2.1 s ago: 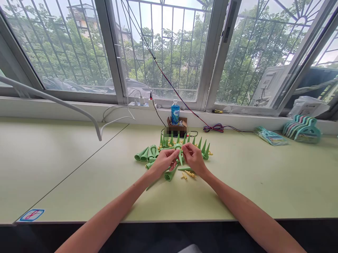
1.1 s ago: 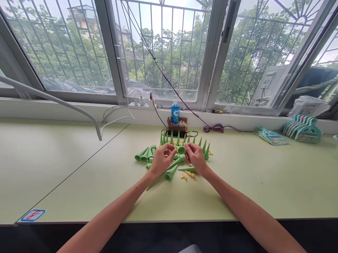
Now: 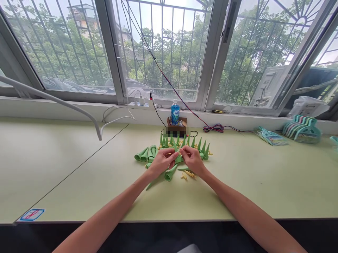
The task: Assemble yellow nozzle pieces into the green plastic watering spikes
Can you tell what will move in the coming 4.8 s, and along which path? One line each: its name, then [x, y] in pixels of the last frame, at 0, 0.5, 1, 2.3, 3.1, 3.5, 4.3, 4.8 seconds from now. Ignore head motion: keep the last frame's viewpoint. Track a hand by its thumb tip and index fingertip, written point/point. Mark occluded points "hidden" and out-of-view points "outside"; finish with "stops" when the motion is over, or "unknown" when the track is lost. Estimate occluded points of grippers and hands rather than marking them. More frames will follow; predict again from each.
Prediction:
green plastic watering spike: [176, 150] [176, 148] [176, 151] hidden hidden hidden [175, 169] [175, 169]
left hand: [181, 154]/[173, 160] [181, 154]/[173, 159] [179, 152]/[176, 158] [177, 150]/[174, 155] [180, 164]/[180, 160] [178, 165]/[181, 162] [176, 151]/[174, 158] [176, 151]/[174, 159]
right hand: [180, 150]/[182, 157] [180, 149]/[182, 156] [175, 156]/[180, 157] [177, 154]/[178, 154] [184, 147]/[186, 155] [184, 148]/[185, 156] [186, 145]/[192, 154] [190, 147]/[192, 152]

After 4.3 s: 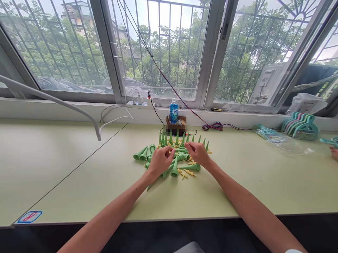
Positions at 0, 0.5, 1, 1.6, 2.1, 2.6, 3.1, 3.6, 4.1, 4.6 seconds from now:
left hand: [175, 150]/[173, 157] [175, 150]/[173, 158] [172, 149]/[172, 151] [173, 150]/[172, 151] [174, 150]/[173, 153] [174, 150]/[173, 153] [178, 156]/[179, 158] [180, 157]/[178, 157] [178, 155]/[178, 154] [177, 153]/[179, 152]
right hand: [185, 144]/[192, 153] [189, 146]/[192, 151] [192, 146]/[190, 150] [191, 151]/[186, 148] [190, 151]/[186, 148] [190, 149]/[187, 146] [179, 151]/[176, 148] [179, 150]/[177, 147] [178, 149]/[178, 147] [179, 148]/[180, 145]

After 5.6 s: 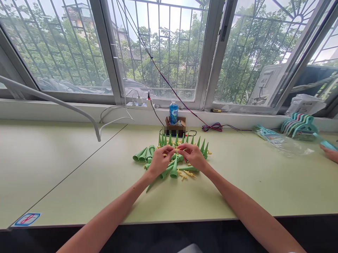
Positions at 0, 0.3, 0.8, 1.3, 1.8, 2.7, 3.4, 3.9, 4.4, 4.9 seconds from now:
green plastic watering spike: [174, 169] [174, 169] [174, 169] [174, 171] [175, 171] hidden hidden hidden hidden [171, 153]
left hand: [176, 151]/[176, 153] [176, 149]/[175, 154] [174, 148]/[173, 154] [180, 162]/[178, 163] [177, 166]/[181, 165] [170, 148]/[173, 147] [170, 148]/[174, 147] [171, 149]/[175, 147] [171, 149]/[176, 148] [175, 153]/[178, 147]

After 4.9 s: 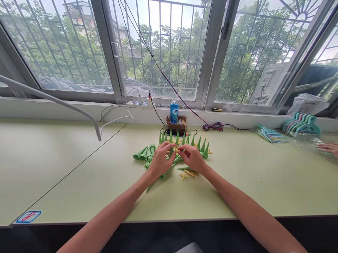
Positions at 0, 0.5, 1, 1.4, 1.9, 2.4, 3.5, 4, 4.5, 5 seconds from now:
right hand: [179, 152]/[177, 152] [179, 150]/[178, 152] [180, 149]/[182, 156] [178, 152]/[177, 152] [179, 150]/[182, 159] [178, 152]/[179, 155] [178, 151]/[181, 157] [178, 152]/[182, 158] [177, 153]/[178, 155] [178, 151]/[184, 159]

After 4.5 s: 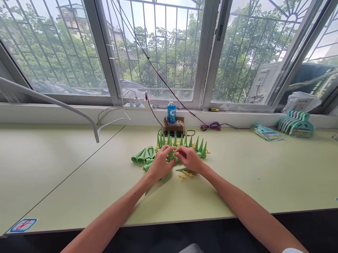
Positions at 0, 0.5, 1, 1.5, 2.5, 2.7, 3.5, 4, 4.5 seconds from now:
green plastic watering spike: [171, 155] [171, 156] [170, 156] [171, 156] [171, 156] [171, 156] [173, 154] [182, 151] [190, 146]
right hand: [175, 154]/[176, 156] [176, 152]/[182, 160] [176, 155]/[178, 158] [176, 153]/[181, 160] [176, 155]/[180, 159] [176, 154]/[180, 159] [182, 145]/[182, 152] [186, 142]/[188, 149] [193, 139]/[193, 143]

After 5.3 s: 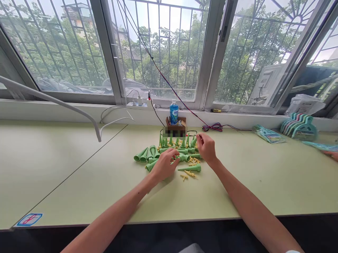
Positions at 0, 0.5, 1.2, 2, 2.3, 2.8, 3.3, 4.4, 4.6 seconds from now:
green plastic watering spike: [194, 142] [195, 132] stops
right hand: [198, 136]/[197, 140] [197, 122]/[198, 128] [194, 127]/[195, 132] [202, 136]/[211, 128] [199, 149]/[208, 140] [194, 150]/[201, 143] [194, 149]/[197, 146] [197, 146]/[205, 139] [202, 144]/[210, 138]

